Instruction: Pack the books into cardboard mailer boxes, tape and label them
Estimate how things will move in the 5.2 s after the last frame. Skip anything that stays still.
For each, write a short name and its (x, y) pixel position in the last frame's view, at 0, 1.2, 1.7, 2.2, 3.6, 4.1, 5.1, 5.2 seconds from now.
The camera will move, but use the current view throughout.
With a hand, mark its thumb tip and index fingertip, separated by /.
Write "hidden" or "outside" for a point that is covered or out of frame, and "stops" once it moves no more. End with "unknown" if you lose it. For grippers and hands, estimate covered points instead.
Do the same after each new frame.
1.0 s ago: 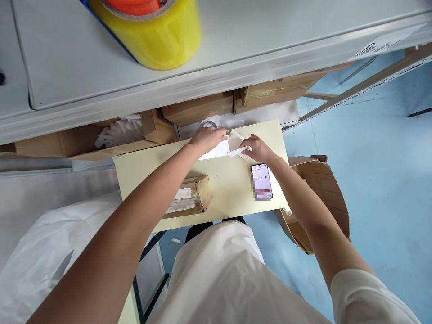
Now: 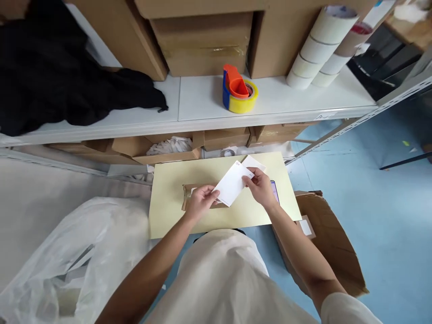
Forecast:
white adhesive label: (232, 184) (193, 213) (189, 207) (188, 216) (199, 213) (207, 193) (204, 203) (201, 203)
label backing paper: hidden hidden hidden hidden (184, 192) (170, 187) (159, 145) hidden
left hand: (222, 191)/(220, 192) (178, 231)/(182, 230) (187, 227)/(191, 225) (191, 224)/(196, 224) (181, 213)/(180, 216) (145, 186)/(145, 190) (165, 153)/(165, 145) (180, 180)/(177, 172)
right hand: (243, 177)/(244, 171) (191, 228)/(187, 218) (190, 231)/(187, 222) (193, 227)/(187, 221) (216, 214)/(217, 216) (226, 198)/(229, 201) (211, 205)/(214, 208) (208, 202)/(210, 205)

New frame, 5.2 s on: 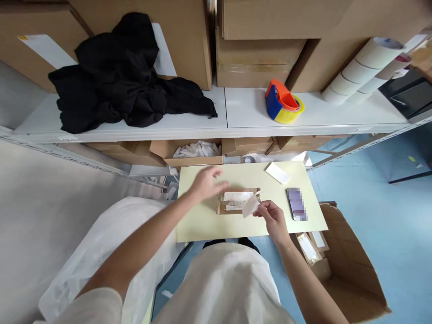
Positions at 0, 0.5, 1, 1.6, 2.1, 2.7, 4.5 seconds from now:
white adhesive label: (250, 206) (250, 205) (254, 208) (243, 208) (239, 200) stops
left hand: (227, 183)/(222, 175) (247, 214)/(248, 215) (240, 211)/(237, 211) (229, 208)/(229, 210) (227, 201)/(225, 197) (226, 201)/(217, 194) (227, 211)/(217, 192)
right hand: (260, 205)/(259, 208) (261, 215)/(255, 212) (275, 205)/(272, 205) (260, 205)/(258, 208) (254, 198)/(253, 199) (253, 199)/(255, 193) (250, 218)/(256, 198)

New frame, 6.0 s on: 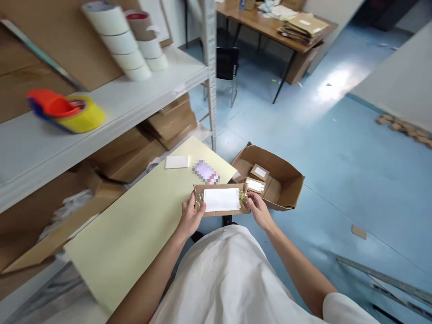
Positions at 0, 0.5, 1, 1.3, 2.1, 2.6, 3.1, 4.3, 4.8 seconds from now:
white adhesive label: (221, 200) (269, 174) (253, 164) (253, 164) hidden hidden hidden hidden hidden
taped cardboard mailer box: (221, 200) (269, 175) (254, 165) (254, 165) hidden hidden hidden hidden hidden
left hand: (203, 203)/(192, 193) (271, 168)/(262, 162) (228, 177)/(219, 165) (161, 222)/(151, 211) outside outside outside unknown
right hand: (248, 200)/(244, 196) (293, 183)/(294, 179) (259, 180)/(260, 172) (203, 192)/(202, 183) outside outside outside outside outside

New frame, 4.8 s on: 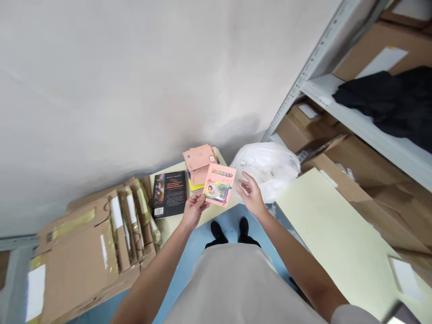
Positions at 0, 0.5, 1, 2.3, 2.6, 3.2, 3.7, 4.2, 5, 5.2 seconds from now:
small pink picture book: (219, 184) (316, 227) (370, 247) (392, 242) (387, 242) (390, 248) (391, 249) (410, 265) (392, 251) (393, 250)
left hand: (207, 196)/(206, 197) (301, 228)/(294, 226) (356, 248)/(344, 244) (370, 233)/(360, 230) (376, 229)/(371, 240) (376, 244)/(365, 240) (376, 246)/(364, 240) (393, 256)/(381, 252) (377, 245)/(364, 242) (376, 248)/(361, 245)
right hand: (239, 188)/(240, 174) (346, 224)/(334, 226) (416, 253)/(395, 246) outside/(421, 237) (427, 250)/(417, 244) outside/(415, 248) outside/(422, 253) outside/(431, 252) outside/(419, 251) outside/(422, 253)

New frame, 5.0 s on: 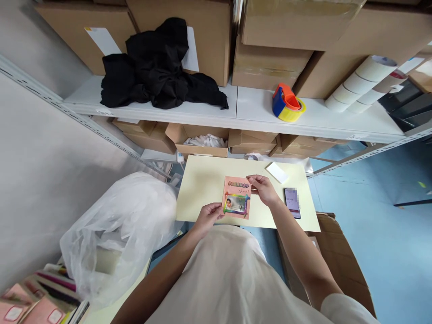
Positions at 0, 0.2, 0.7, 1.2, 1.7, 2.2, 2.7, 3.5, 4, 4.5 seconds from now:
small pink picture book: (237, 197) (237, 196) (241, 195) (241, 195) (240, 192) (242, 193) (245, 194) (232, 192) (206, 178) (196, 167)
left hand: (224, 209)/(225, 207) (226, 212)/(226, 210) (229, 210)/(231, 207) (220, 199)/(232, 201) (230, 206)/(232, 203) (228, 204)/(230, 203) (238, 208)/(239, 207) (228, 202)/(227, 202) (201, 183)/(200, 180) (190, 174)/(192, 169)
right hand: (249, 178)/(247, 180) (250, 178)/(248, 180) (254, 179)/(248, 179) (253, 178)/(252, 180) (255, 175)/(251, 178) (258, 175)/(254, 177) (251, 182)/(245, 174) (246, 189)/(243, 187) (211, 179)/(212, 177) (200, 170)/(200, 169)

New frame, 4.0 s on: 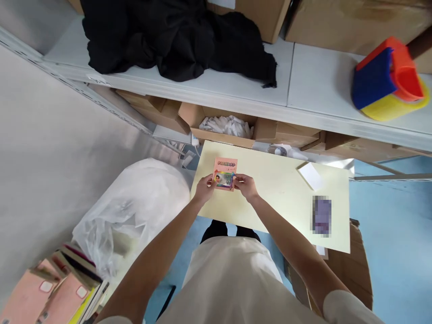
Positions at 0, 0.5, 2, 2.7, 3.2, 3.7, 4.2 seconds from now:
small pink picture book: (224, 174) (211, 154) stops
orange and blue tape dispenser with yellow tape: (389, 83) hidden (395, 89) (396, 196) (308, 206) (307, 196) (308, 197)
left hand: (218, 182)/(218, 178) (205, 164)/(208, 158) (399, 82)/(352, 86) (363, 210)/(347, 179) (296, 213)/(289, 200) (295, 206)/(286, 194) (297, 209)/(287, 195)
right hand: (231, 180)/(232, 176) (217, 160)/(217, 159) (420, 88)/(405, 92) (362, 208)/(390, 187) (301, 216)/(307, 204) (299, 207)/(308, 196) (295, 208)/(310, 197)

